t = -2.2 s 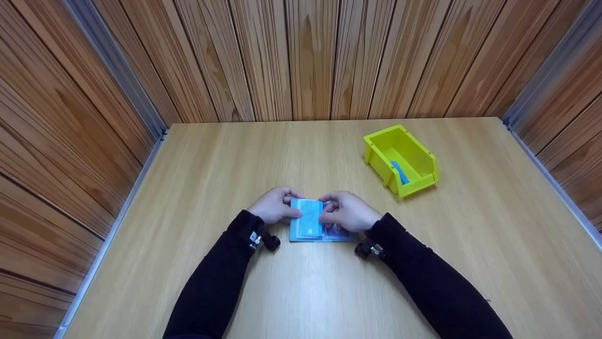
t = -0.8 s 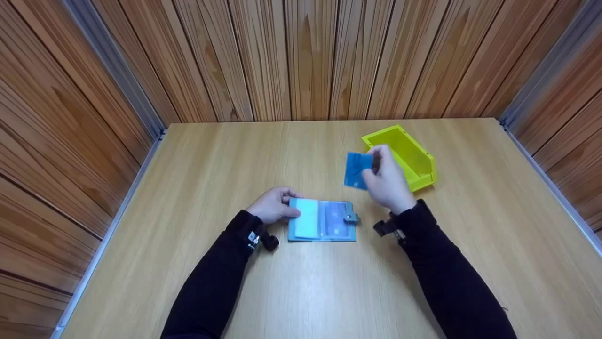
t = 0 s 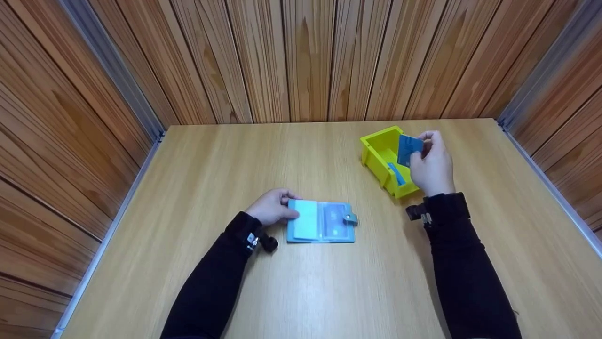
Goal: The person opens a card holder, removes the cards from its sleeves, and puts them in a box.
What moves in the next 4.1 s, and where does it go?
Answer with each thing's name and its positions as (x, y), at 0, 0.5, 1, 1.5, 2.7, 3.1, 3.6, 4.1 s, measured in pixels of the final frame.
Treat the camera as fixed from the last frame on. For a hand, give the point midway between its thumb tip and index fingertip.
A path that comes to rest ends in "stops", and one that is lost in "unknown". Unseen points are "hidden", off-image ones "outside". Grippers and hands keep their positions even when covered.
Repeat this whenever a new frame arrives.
blue card: (410, 152) (394, 165) (396, 170) stops
dark blue card: (335, 221) (335, 221) (335, 221) (335, 221) (332, 219) (332, 218) (329, 214) (309, 218)
right hand: (422, 145) (408, 156) (401, 145) (342, 189) (334, 220) (334, 220) (327, 210) (305, 232)

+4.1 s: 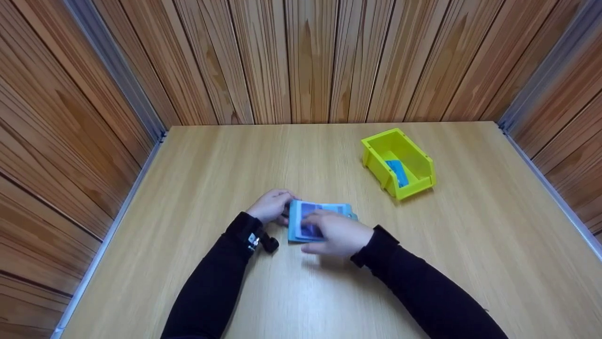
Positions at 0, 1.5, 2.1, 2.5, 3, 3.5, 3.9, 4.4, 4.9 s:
dark blue card: (310, 219) (311, 220) (312, 220) (311, 220) (313, 221) (317, 221) (322, 219) (325, 218) (332, 217)
right hand: (306, 232) (324, 208) (324, 211) (324, 213) (327, 212) (330, 211) (332, 206) (334, 206) (338, 203)

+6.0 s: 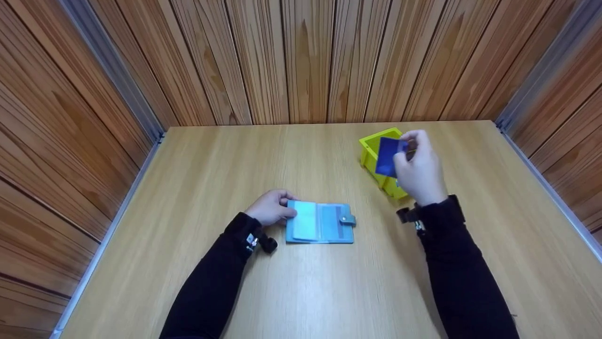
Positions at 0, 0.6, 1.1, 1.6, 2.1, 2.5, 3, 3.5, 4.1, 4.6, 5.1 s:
dark blue card: (390, 157) (415, 159) (400, 166) (400, 168) (396, 171) stops
right hand: (407, 147) (427, 148) (412, 157) (411, 158) (407, 160) (407, 153) (375, 156) (336, 210) (333, 221) (333, 221) (330, 215)

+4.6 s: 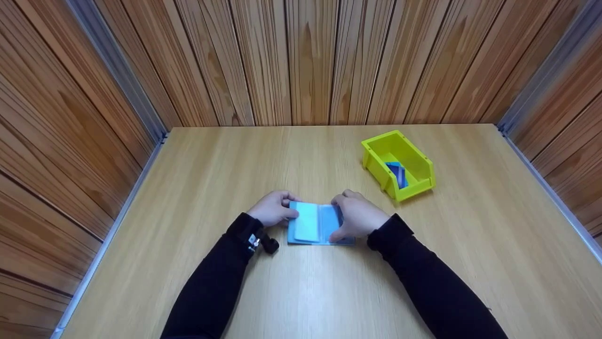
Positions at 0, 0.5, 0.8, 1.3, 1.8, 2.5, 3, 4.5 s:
blue card: (332, 221) (332, 220) (326, 216) (310, 221) (310, 222) (311, 222) (312, 222) (326, 217)
right hand: (335, 223) (331, 216) (322, 209) (306, 240) (306, 242) (321, 210) (320, 214) (329, 209)

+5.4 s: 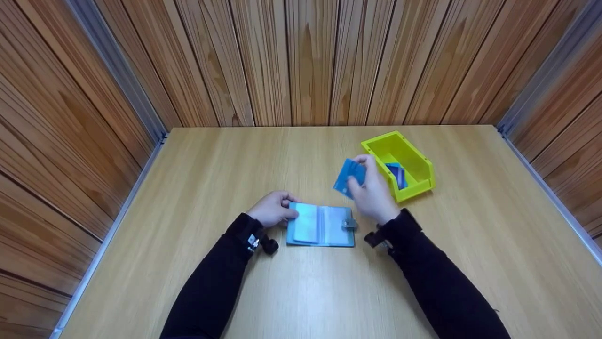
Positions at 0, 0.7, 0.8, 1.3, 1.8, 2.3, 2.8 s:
blue card: (349, 178) (413, 156) (409, 159) (397, 166) stops
right hand: (356, 169) (420, 148) (417, 151) (402, 161) (405, 160) (403, 157) (399, 155)

